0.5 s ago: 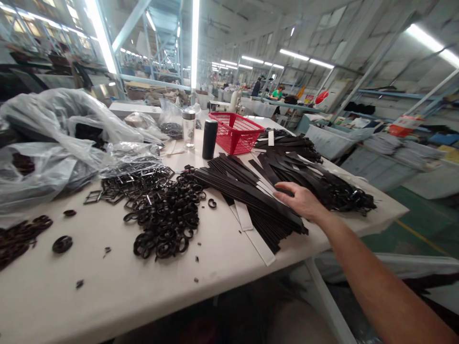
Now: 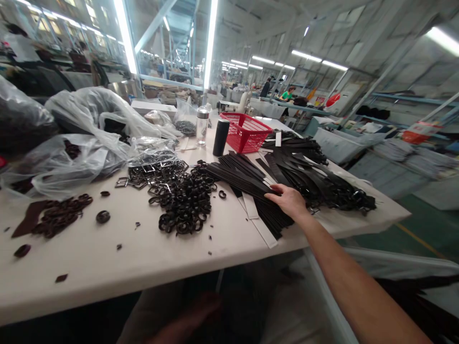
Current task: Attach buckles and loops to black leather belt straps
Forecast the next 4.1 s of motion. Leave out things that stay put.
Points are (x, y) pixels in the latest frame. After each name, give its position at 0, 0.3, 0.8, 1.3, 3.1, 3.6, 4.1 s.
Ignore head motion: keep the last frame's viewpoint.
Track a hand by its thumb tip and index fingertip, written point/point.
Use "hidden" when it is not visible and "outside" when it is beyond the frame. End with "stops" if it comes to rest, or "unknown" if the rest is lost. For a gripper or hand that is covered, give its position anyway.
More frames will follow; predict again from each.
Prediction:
black leather belt strap: (251, 184) (256, 182) (290, 293) outside outside hidden hidden
right hand: (266, 194)/(269, 188) (272, 192)/(275, 186) outside/(326, 326) outside unknown

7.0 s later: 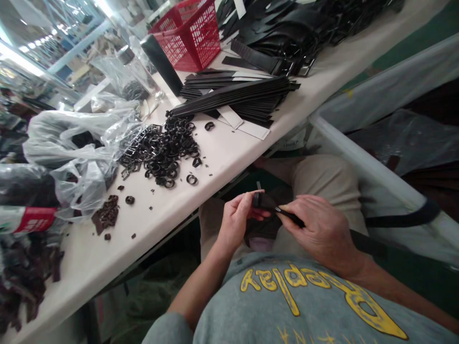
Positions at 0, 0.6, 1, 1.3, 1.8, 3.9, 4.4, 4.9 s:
black leather belt strap: (293, 219) (292, 222) (291, 233) (297, 224) (301, 222) hidden hidden hidden
small black belt loop: (257, 199) (264, 204) (271, 209) (275, 211) (282, 216) hidden hidden hidden
metal belt buckle: hidden hidden hidden hidden hidden (138, 188) (142, 186) (186, 175)
left hand: (254, 193)/(264, 193) (263, 200)/(271, 199) (277, 225)/(278, 218) (279, 214)/(288, 204) (277, 212)/(283, 206) (136, 197)/(140, 195) (137, 193)/(141, 190) (182, 177)/(183, 176)
right hand: (282, 210)/(282, 214) (282, 215)/(283, 217) (283, 228)/(283, 232) (283, 218)/(285, 221) (293, 221)/(289, 222) unknown

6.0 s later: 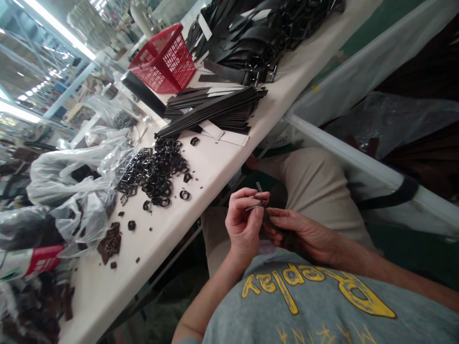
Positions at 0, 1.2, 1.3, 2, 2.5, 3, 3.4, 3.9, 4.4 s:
black leather belt strap: (270, 222) (293, 215) (292, 218) (287, 224) (289, 230) (289, 229) (290, 242) (360, 246) (305, 181)
small black belt loop: hidden hidden hidden hidden hidden hidden (279, 234) (318, 248) (301, 204)
metal belt buckle: (257, 204) (276, 212) (275, 214) (277, 225) (274, 226) (278, 224) (270, 223) (287, 255) (299, 225)
left hand: (260, 207)/(257, 207) (274, 214)/(267, 219) (270, 214)/(264, 219) (272, 220)/(267, 217) (267, 218)/(269, 217) (266, 226)/(278, 212) (265, 230)/(264, 214) (285, 257)/(290, 252) (303, 236)/(302, 234)
right hand: (270, 220)/(264, 218) (278, 218)/(277, 217) (280, 223)/(278, 224) (279, 230)/(286, 237) (277, 232)/(285, 241) (276, 229)/(282, 233) (281, 234)/(287, 239) (393, 245)/(360, 217) (312, 248)/(310, 240)

